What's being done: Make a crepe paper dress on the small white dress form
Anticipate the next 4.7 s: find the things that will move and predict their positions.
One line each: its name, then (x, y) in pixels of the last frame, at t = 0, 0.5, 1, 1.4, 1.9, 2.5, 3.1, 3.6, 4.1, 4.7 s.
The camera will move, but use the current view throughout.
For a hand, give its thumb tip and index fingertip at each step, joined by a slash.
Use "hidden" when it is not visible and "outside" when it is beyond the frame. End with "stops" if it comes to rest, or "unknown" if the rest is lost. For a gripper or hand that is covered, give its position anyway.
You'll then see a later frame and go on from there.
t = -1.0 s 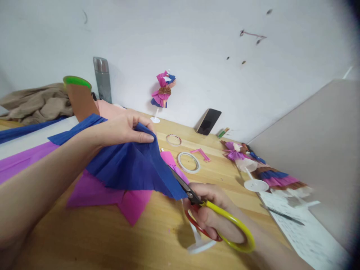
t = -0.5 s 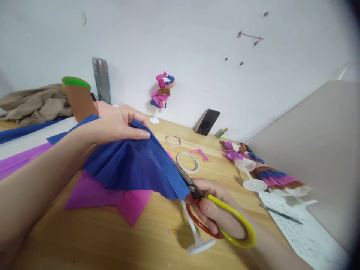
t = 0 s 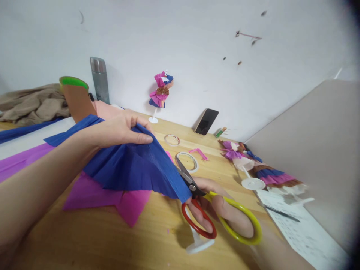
pleated blue crepe paper: (127, 163) (127, 165) (128, 165) (128, 165) (128, 165) (128, 168) (130, 171) stops
left hand: (153, 142)/(152, 142) (157, 149)/(156, 148) (157, 148)/(156, 147) (157, 149)/(154, 147) (156, 148)/(155, 147) (157, 154)/(156, 152) (161, 158)/(161, 156) (160, 158)/(165, 153) (162, 153)/(161, 151) (167, 152)/(165, 152)
right hand: (218, 199)/(185, 203) (207, 198)/(199, 215) (208, 197)/(190, 208) (204, 198)/(187, 208) (201, 206)/(192, 210) (210, 214)/(193, 214) (202, 202)/(189, 208) (199, 201)/(189, 205) (204, 201)/(184, 204) (211, 196)/(186, 203)

